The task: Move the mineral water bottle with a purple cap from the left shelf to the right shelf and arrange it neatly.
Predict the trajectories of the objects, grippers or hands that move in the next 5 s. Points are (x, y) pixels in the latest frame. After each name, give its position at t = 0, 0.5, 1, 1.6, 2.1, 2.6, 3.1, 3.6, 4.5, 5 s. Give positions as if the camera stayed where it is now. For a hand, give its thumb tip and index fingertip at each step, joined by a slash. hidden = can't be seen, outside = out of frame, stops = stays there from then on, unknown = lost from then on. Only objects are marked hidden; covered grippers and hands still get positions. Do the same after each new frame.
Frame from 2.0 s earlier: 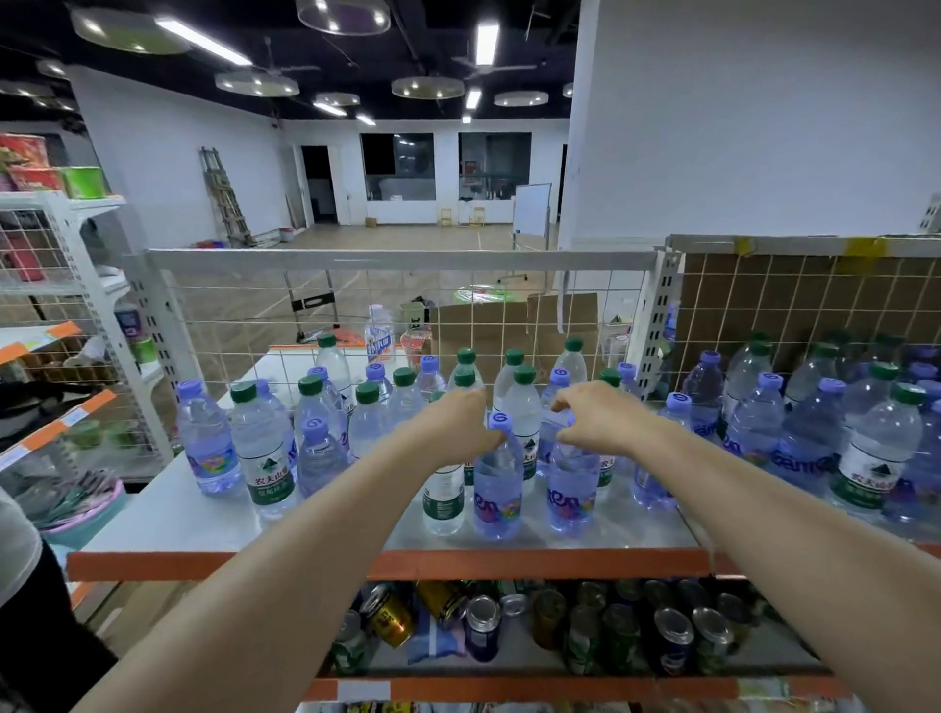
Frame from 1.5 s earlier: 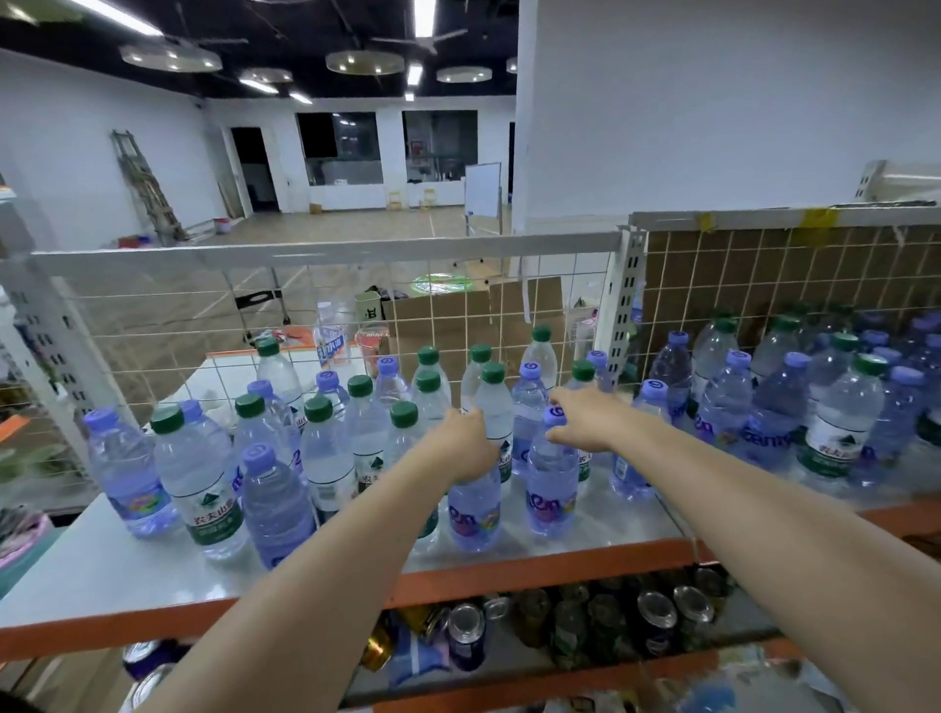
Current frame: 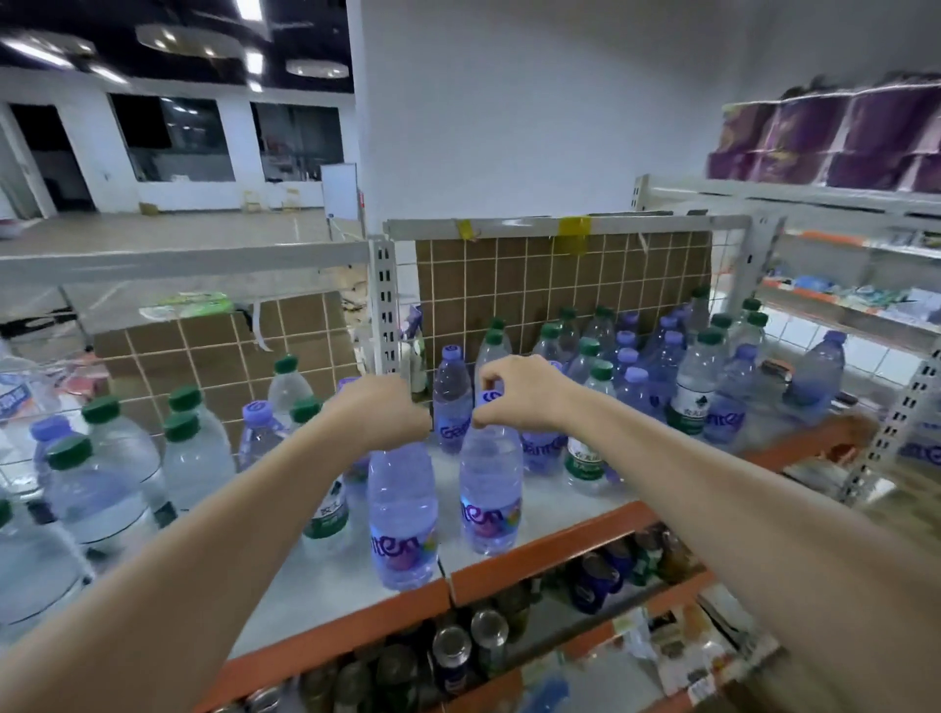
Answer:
purple-capped water bottle: (403, 507) (542, 465) (545, 447) (536, 449) (532, 458) stops
purple-capped water bottle: (491, 478) (655, 442) (685, 413) (676, 409) (680, 410) (680, 410) (680, 410) (680, 410) hidden hidden
green-capped water bottle: (588, 434) (588, 434) (588, 434) (588, 434) (588, 434) (588, 424) (601, 400) (601, 333) (221, 541) (164, 549)
green-capped water bottle: (695, 382) (695, 382) (695, 382) (695, 382) (695, 382) (706, 382) (733, 329) (700, 271) (351, 493) (254, 520)
left hand: (407, 424)/(396, 422) (545, 395)/(538, 391) (558, 396)/(552, 397) (548, 399)/(537, 399) (582, 343)/(572, 350) (616, 380)/(592, 374) (628, 342)/(605, 337) (634, 237)/(600, 250) (239, 458)/(208, 451) (164, 490)/(144, 483)
right hand: (473, 416)/(497, 401) (633, 389)/(653, 377) (672, 369)/(684, 366) (672, 373)/(679, 365) (686, 323)/(694, 325) (697, 352)/(703, 340) (712, 288)/(719, 284) (680, 193)/(691, 188) (308, 427)/(336, 420) (217, 476)/(245, 462)

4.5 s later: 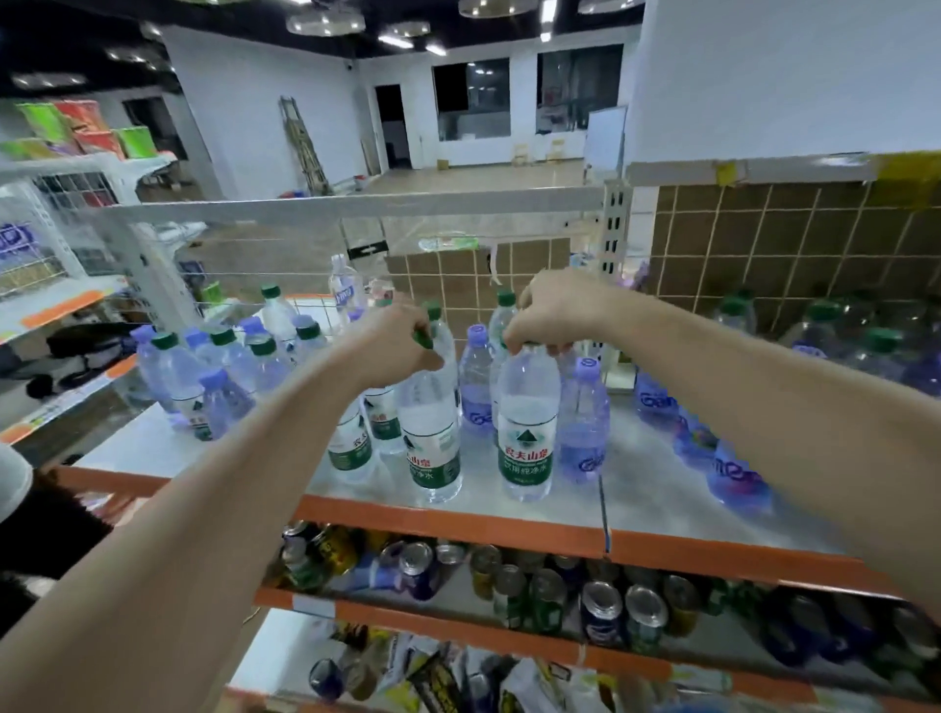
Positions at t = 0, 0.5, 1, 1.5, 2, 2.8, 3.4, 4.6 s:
green-capped water bottle: (429, 419) (400, 415) stops
green-capped water bottle: (526, 416) (457, 417) stops
purple-capped water bottle: hidden (349, 336) (349, 336) (349, 336) (333, 357) (325, 317) (343, 196) (695, 386)
purple-capped water bottle: hidden hidden hidden (331, 327) (357, 340) (338, 293) (373, 172) (852, 388)
left hand: (449, 360)/(431, 349) (405, 373)/(394, 364) (397, 368)/(396, 359) (311, 285)/(299, 285) (305, 319)/(309, 313) (304, 270)/(301, 261) (323, 120)/(308, 129) (752, 313)/(714, 306)
right hand: (503, 349)/(527, 349) (437, 373)/(458, 369) (428, 370)/(453, 360) (340, 294)/(357, 291) (343, 320)/(352, 308) (325, 257)/(346, 248) (359, 81)/(384, 86) (832, 301)/(864, 296)

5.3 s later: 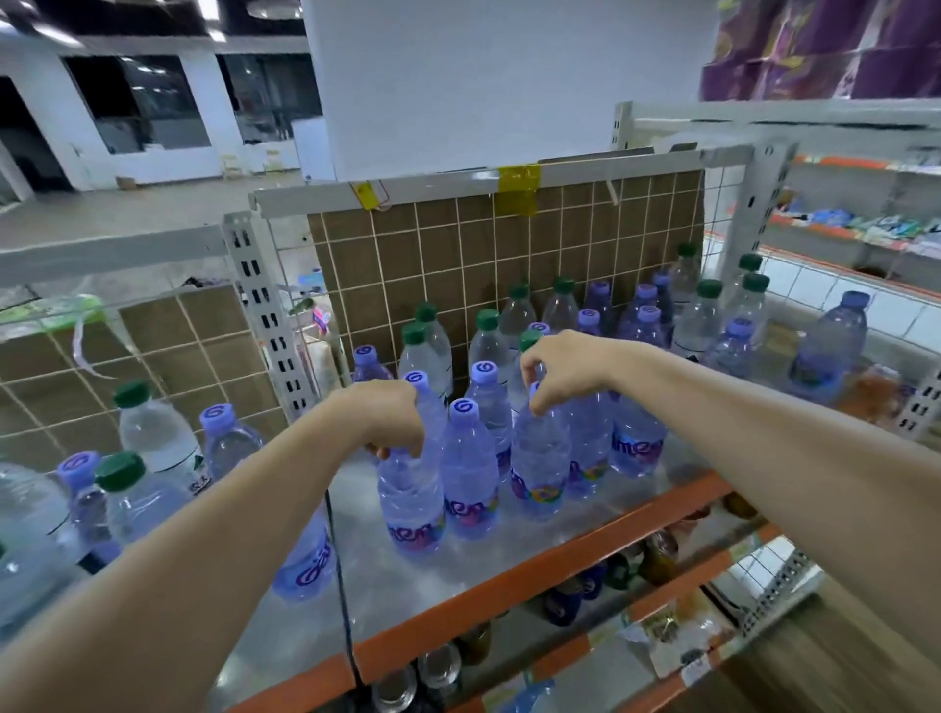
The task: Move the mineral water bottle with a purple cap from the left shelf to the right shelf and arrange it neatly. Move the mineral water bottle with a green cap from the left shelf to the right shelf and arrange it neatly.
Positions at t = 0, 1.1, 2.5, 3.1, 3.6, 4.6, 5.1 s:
green-capped water bottle: (421, 362) (428, 369) (284, 216) outside outside outside outside
green-capped water bottle: (525, 368) (525, 368) (450, 203) outside outside outside outside
left hand: (419, 447)/(402, 439) (434, 330)/(403, 312) (251, 78)/(221, 74) outside unknown
right hand: (533, 413)/(534, 394) (511, 334)/(522, 329) (379, 70)/(403, 86) outside outside outside outside

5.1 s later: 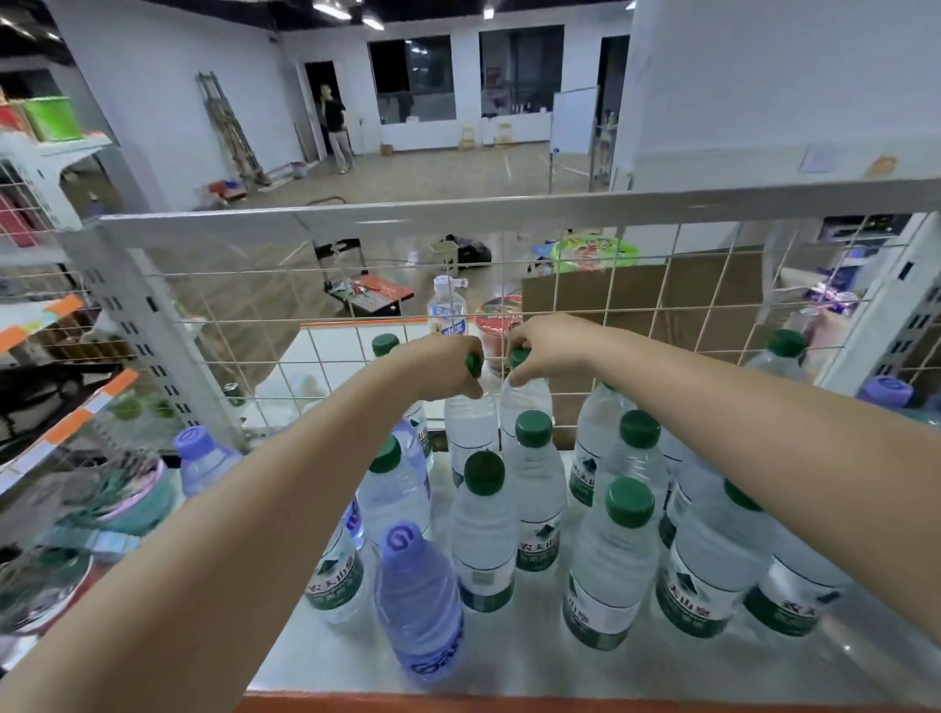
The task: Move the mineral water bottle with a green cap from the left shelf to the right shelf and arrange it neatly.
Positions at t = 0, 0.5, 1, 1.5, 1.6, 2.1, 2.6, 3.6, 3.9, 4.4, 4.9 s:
green-capped water bottle: (526, 400) (504, 396) (504, 396) (504, 396) (504, 396) (504, 396) hidden hidden hidden hidden hidden
purple-capped water bottle: hidden (317, 480) (317, 474) (284, 413) (278, 384) (372, 232) outside outside outside outside outside
purple-capped water bottle: (410, 456) (410, 456) (373, 445) (375, 402) (369, 371) (532, 224) outside outside outside outside outside
left hand: (482, 391)/(474, 366) (340, 376)/(323, 369) (319, 455)/(305, 435) (300, 365)/(287, 353) (302, 309)/(281, 304) (406, 73)/(361, 92) outside outside outside outside outside
right hand: (506, 381)/(514, 360) (413, 342)/(424, 338) (363, 429)/(379, 402) (347, 362)/(361, 339) (344, 304)/(367, 295) (528, 44)/(582, 64) outside outside outside outside outside

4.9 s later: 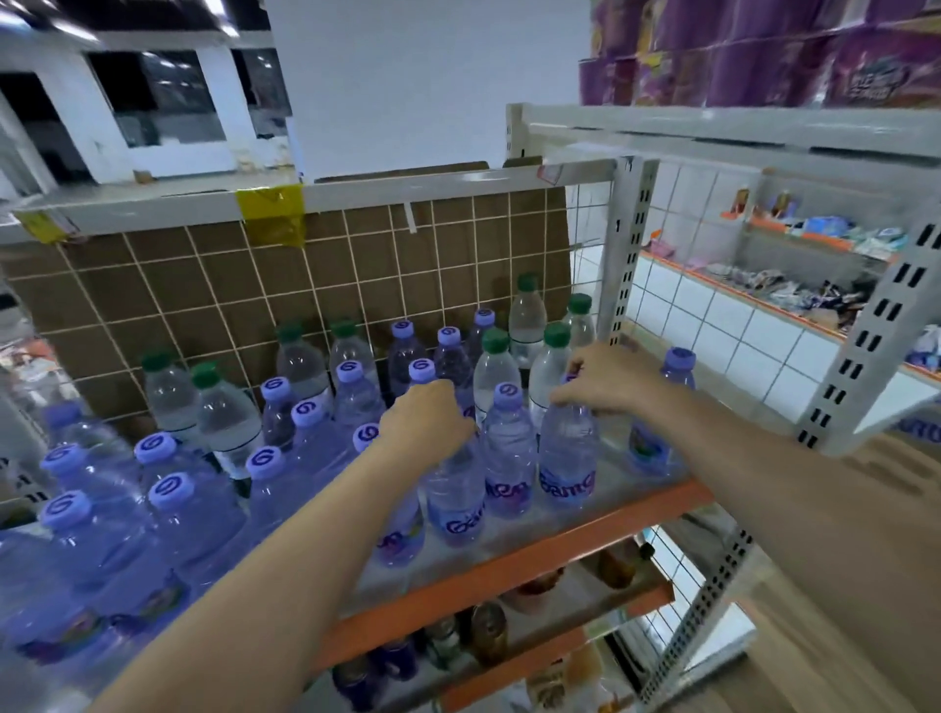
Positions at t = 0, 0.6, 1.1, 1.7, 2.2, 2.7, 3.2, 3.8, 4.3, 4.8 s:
green-capped water bottle: (494, 372) (494, 372) (494, 372) (500, 374) (433, 276) (71, 303) outside outside outside outside
green-capped water bottle: (550, 370) (550, 370) (550, 370) (552, 375) (510, 256) (237, 286) outside outside outside outside
left hand: (463, 416)/(445, 416) (453, 396)/(436, 404) (495, 351)/(470, 359) (512, 342)/(491, 333) (431, 192)/(407, 191) (42, 118)/outside outside outside outside outside
right hand: (549, 397)/(574, 397) (555, 392)/(586, 394) (544, 346)/(567, 350) (540, 339)/(554, 333) (479, 179)/(501, 158) (144, 143)/(169, 142) outside outside outside outside

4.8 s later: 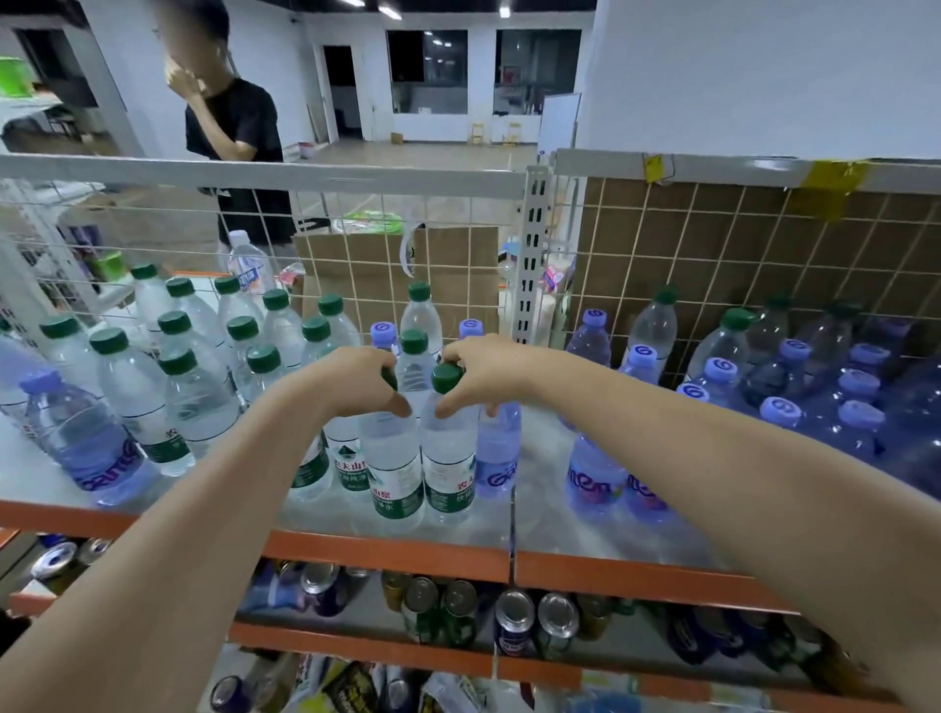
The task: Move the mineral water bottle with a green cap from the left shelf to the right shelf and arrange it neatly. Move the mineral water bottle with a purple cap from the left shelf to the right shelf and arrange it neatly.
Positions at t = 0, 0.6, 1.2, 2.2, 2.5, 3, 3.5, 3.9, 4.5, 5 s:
green-capped water bottle: (391, 448) (399, 466) (399, 466) hidden hidden hidden hidden hidden hidden hidden
purple-capped water bottle: (470, 332) (478, 344) (484, 355) (514, 305) (601, 242) (938, 224) outside outside outside outside
purple-capped water bottle: (497, 445) (497, 445) (497, 445) (578, 307) (708, 226) outside outside outside outside outside
left hand: (413, 408)/(389, 393) (534, 312)/(509, 326) (488, 326)/(472, 310) (542, 256)/(530, 250) (643, 166)/(615, 167) outside outside outside outside outside
right hand: (433, 408)/(446, 379) (612, 317)/(615, 328) (525, 366)/(522, 353) (582, 238)/(611, 245) (716, 139)/(753, 150) outside outside outside outside outside

